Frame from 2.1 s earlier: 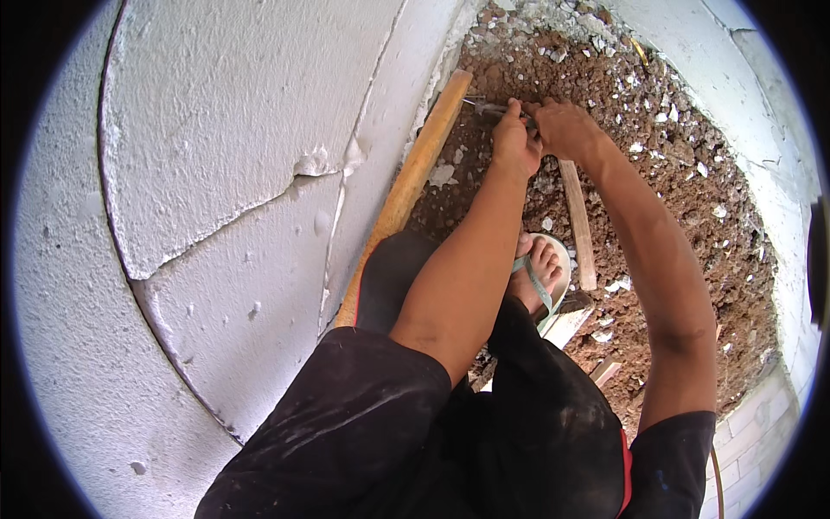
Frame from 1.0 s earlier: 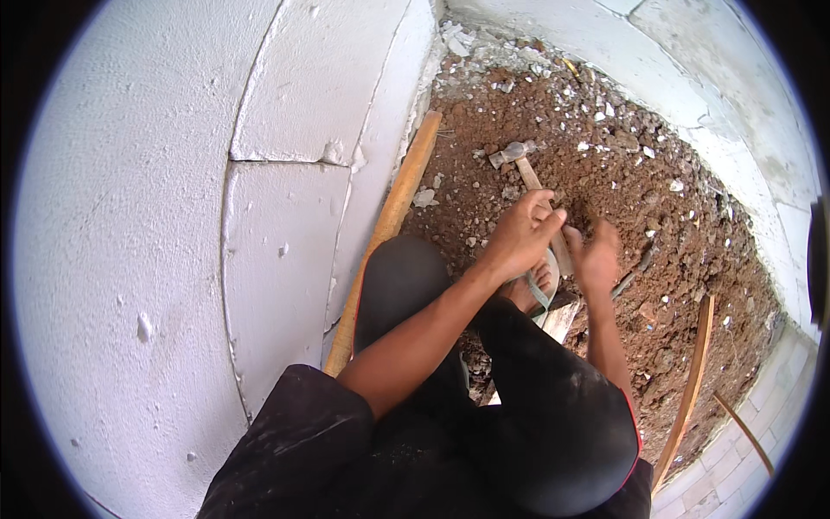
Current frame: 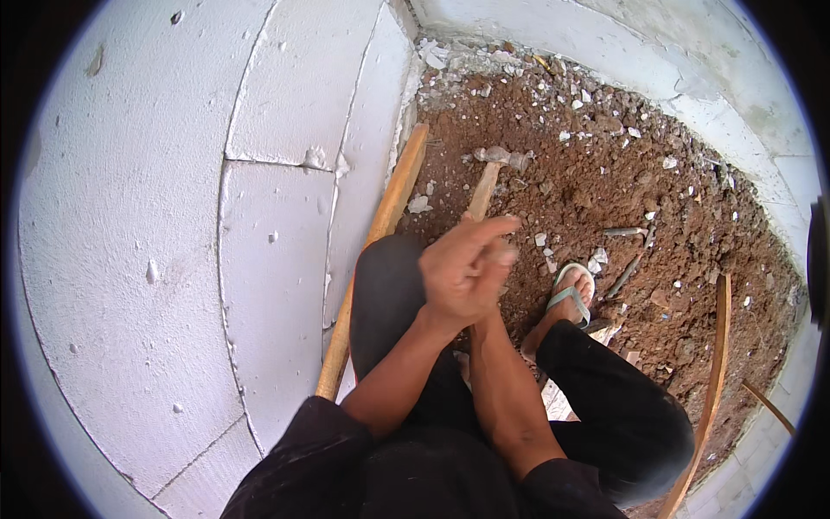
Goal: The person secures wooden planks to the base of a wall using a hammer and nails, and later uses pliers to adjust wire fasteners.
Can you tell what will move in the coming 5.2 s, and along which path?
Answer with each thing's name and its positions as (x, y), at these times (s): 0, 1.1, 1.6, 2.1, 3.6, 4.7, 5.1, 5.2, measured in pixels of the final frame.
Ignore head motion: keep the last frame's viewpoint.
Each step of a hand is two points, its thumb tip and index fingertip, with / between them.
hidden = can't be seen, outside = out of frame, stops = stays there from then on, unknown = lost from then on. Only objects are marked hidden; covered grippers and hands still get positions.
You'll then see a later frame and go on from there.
wooden-handled hammer: (482, 197) (486, 192) (482, 196) (554, 223) (532, 200) (446, 196) (462, 186) (519, 188)
left hand: (500, 247)/(495, 216) (396, 266)/(386, 246) (395, 266)/(386, 245) stops
right hand: (459, 214)/(463, 209) (464, 194)/(464, 202) (456, 196)/(459, 202) (531, 205)/(527, 212) (521, 192)/(516, 201) (459, 201)/(457, 208) (460, 190)/(460, 195) (508, 188)/(505, 196)

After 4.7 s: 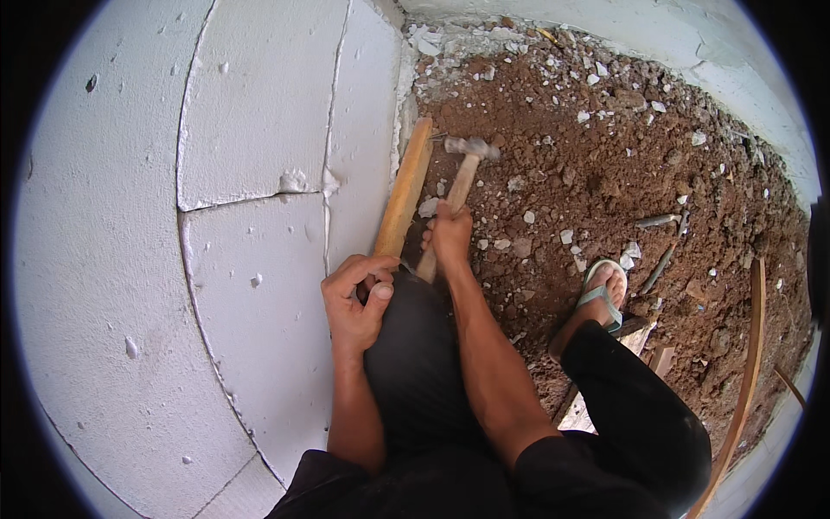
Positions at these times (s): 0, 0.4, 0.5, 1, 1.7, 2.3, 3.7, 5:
wooden-handled hammer: (458, 195) (474, 183) (535, 180) (478, 197) (452, 191) (606, 220) (602, 217) (673, 75)
left hand: (396, 281)/(390, 261) (398, 282)/(392, 262) (395, 286)/(389, 266) (395, 284)/(391, 266) (393, 284)/(389, 265) (400, 286)/(394, 266) (401, 281)/(396, 264) (417, 261)/(406, 254)
right hand: (470, 201)/(470, 208) (471, 188)/(472, 194) (523, 182)/(521, 191) (449, 201)/(451, 207) (457, 198)/(458, 207) (593, 205)/(578, 208) (575, 193)/(565, 198) (668, 107)/(672, 122)

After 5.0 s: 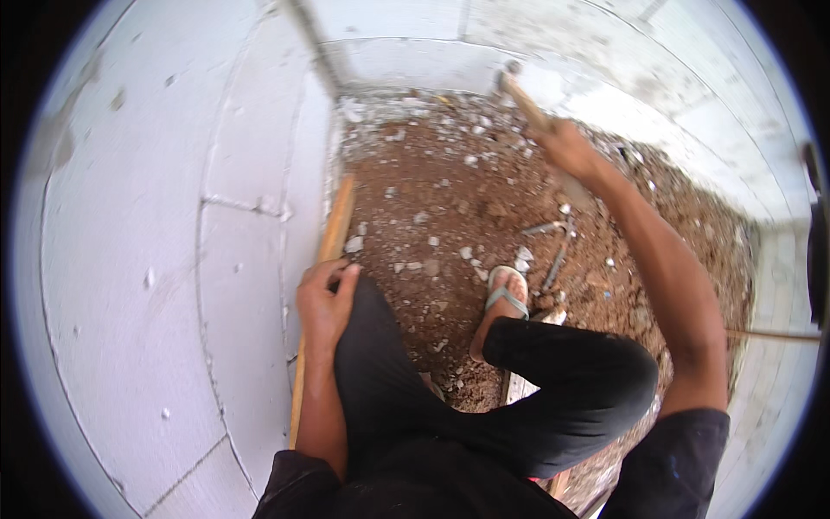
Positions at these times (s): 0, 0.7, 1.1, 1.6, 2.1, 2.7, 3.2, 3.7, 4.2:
wooden-handled hammer: (534, 114) hidden hidden hidden hidden (551, 127) (383, 238) (433, 209) (399, 231)
left hand: (356, 269)/(348, 266) (398, 290)/(378, 269) (380, 301)/(360, 283) (361, 339)/(349, 327) (341, 339)/(334, 331) (349, 358)/(334, 343) (363, 365)/(330, 337) (365, 367)/(328, 337) (361, 368)/(324, 339)
right hand: (530, 138)/(538, 148) (590, 364)/(598, 358) (594, 359)/(602, 354) (592, 344)/(600, 340) (595, 339)/(602, 334) (546, 155)/(552, 153) (372, 238)/(372, 244) (422, 212)/(420, 221) (385, 233)/(389, 236)

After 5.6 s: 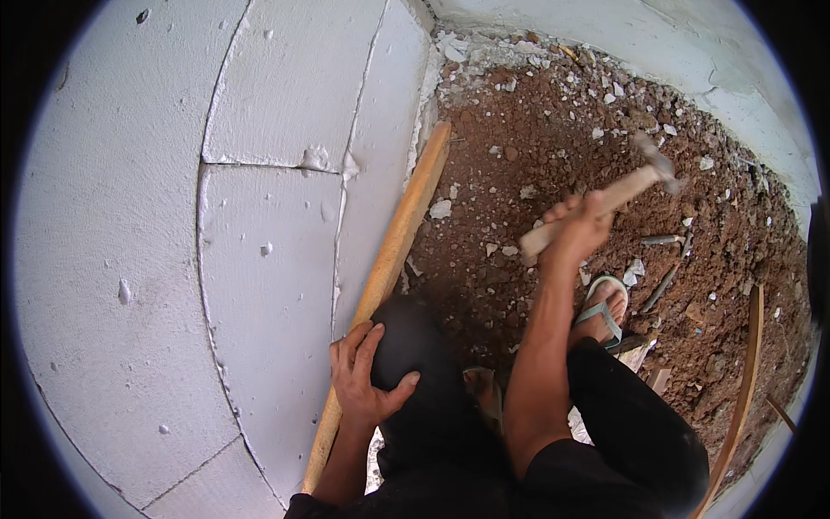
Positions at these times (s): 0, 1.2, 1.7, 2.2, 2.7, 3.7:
wooden-handled hammer: (607, 200) (580, 191) (494, 201) (459, 197) (573, 180) outside
left hand: (415, 369)/(379, 327) (416, 368)/(382, 326) (407, 366)/(371, 325) (411, 368)/(378, 328) (399, 363)/(382, 320) unknown
right hand: (597, 191)/(590, 197) (563, 192)/(559, 198) (478, 208)/(480, 213) (441, 203)/(442, 207) (561, 163)/(554, 175) outside

